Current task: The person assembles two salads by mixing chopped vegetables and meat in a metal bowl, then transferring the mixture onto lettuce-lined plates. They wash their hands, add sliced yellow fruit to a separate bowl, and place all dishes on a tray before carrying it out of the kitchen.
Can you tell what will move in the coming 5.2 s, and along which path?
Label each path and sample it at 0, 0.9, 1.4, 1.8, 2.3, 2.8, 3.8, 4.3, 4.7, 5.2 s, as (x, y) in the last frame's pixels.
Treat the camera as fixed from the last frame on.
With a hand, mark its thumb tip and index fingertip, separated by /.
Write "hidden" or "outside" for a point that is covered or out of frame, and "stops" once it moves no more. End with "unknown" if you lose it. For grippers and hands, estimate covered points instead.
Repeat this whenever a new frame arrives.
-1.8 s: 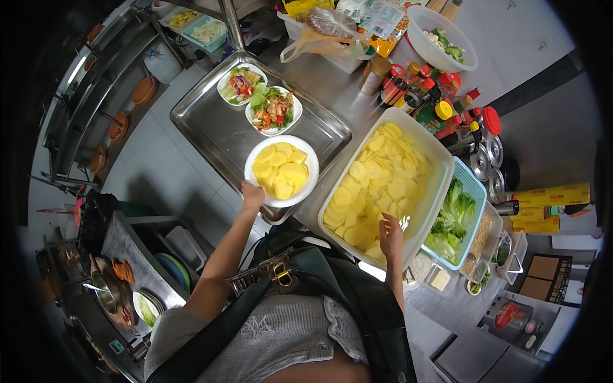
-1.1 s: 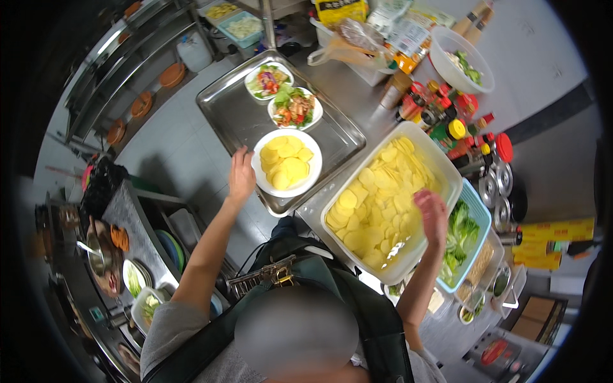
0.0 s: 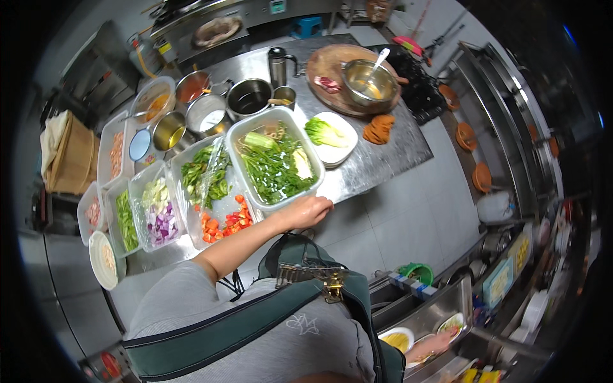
sprig of cilantro: hidden (291, 177) (294, 173) (300, 173) (293, 179) (296, 173) (291, 162) (296, 171) (304, 130) (412, 228)
left hand: (323, 213)/(327, 211) (275, 216)/(272, 216) (282, 168)/(284, 167) (287, 169)/(284, 168) (280, 170)/(283, 166) (290, 160)/(293, 163) (289, 163)/(287, 162) (291, 169)/(294, 167) (276, 177)/(262, 171) (414, 218)/(415, 216)
right hand: (447, 330)/(446, 331) (284, 170)/(288, 169) (281, 160)/(274, 154) (303, 164)/(296, 158) (297, 175)/(298, 177) (298, 159)/(300, 159) (297, 162)/(299, 164) (292, 155)/(294, 155) (315, 122)/(307, 123) (416, 221)/(412, 220)

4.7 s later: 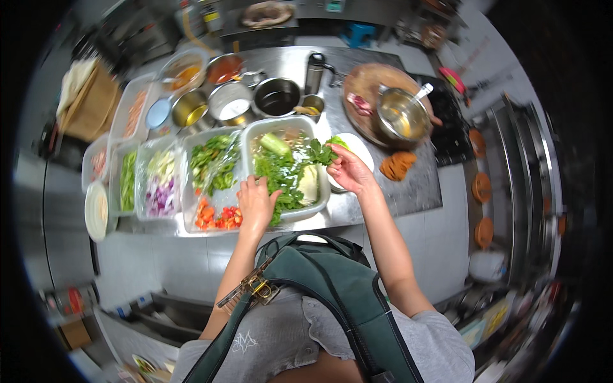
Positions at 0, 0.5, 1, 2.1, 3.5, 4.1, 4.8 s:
rectangular steel tray: hidden (380, 366) (380, 366) (380, 366) (380, 366) (380, 366) (373, 355)
white plate of meat salad: hidden (376, 382) (376, 382) (376, 382) (376, 382) (376, 382) (370, 371)
sprig of cilantro: (321, 152) (395, 279) (418, 368) (406, 369) (406, 369) (406, 369) (408, 363)
left hand: (280, 190)/(268, 180) (400, 270)/(402, 268) (427, 359)/(424, 359) (410, 366)/(414, 364) (410, 341)/(407, 340) (402, 344)/(399, 341) (436, 327)/(439, 319)
right hand: (334, 148)/(326, 146) (401, 273)/(398, 271) outside/(375, 382) outside outside (319, 338)/(312, 334) (298, 355)/(292, 344)

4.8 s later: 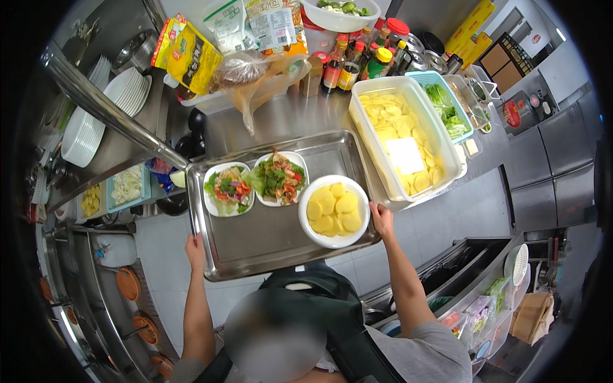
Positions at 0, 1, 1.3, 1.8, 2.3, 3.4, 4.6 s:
white bowl of yellow slices: (334, 212) (409, 260) (420, 306) (457, 299) (481, 256) (484, 140) (461, 58)
rectangular steel tray: (283, 205) (344, 232) (366, 260) (424, 249) (453, 220) (460, 124) (442, 52)
white plate of salad with red onion: (229, 189) (278, 187) (326, 191) (422, 187) (453, 175) (451, 100) (429, 35)
white plate of meat salad: (281, 178) (353, 198) (390, 229) (448, 234) (471, 211) (467, 115) (443, 42)
sprig of cilantro: (227, 186) (268, 181) (314, 181) (412, 178) (445, 169) (445, 98) (424, 34)
left hand: (198, 233)/(197, 243) (195, 230)/(186, 241) (220, 202)/(201, 205) (346, 172)/(334, 169) (412, 159)/(405, 156) (429, 109)/(426, 110) (409, 43)/(407, 44)
right hand: (372, 203)/(376, 213) (434, 259)/(431, 272) (430, 314)/(422, 324) (447, 318)/(438, 326) (468, 283)/(461, 290) (487, 154)/(487, 161) (469, 66)/(470, 72)

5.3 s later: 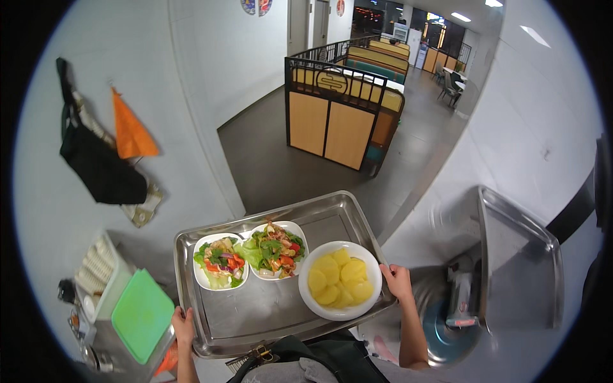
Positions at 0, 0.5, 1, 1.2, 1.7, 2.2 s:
white bowl of yellow slices: (340, 281) (360, 185) (332, 122) (319, 112) (292, 104) (289, 108)
rectangular steel tray: (284, 276) (314, 179) (296, 118) (286, 110) (268, 108) (266, 110)
white plate of salad with red onion: (220, 261) (272, 161) (272, 106) (263, 102) (243, 106) (243, 106)
white plate of meat salad: (277, 250) (315, 160) (304, 107) (292, 101) (264, 101) (262, 104)
sprig of cilantro: (218, 257) (272, 157) (273, 103) (264, 100) (242, 104) (242, 105)
left hand: (194, 302)/(191, 307) (234, 198)/(228, 204) (244, 122)/(240, 125) (241, 119)/(237, 123) (232, 127)/(230, 130) (232, 128)/(231, 130)
right hand: (386, 262)/(393, 272) (391, 185)/(397, 195) (360, 131)/(364, 138) (344, 118)/(349, 124) (307, 102)/(311, 106) (303, 106)/(306, 110)

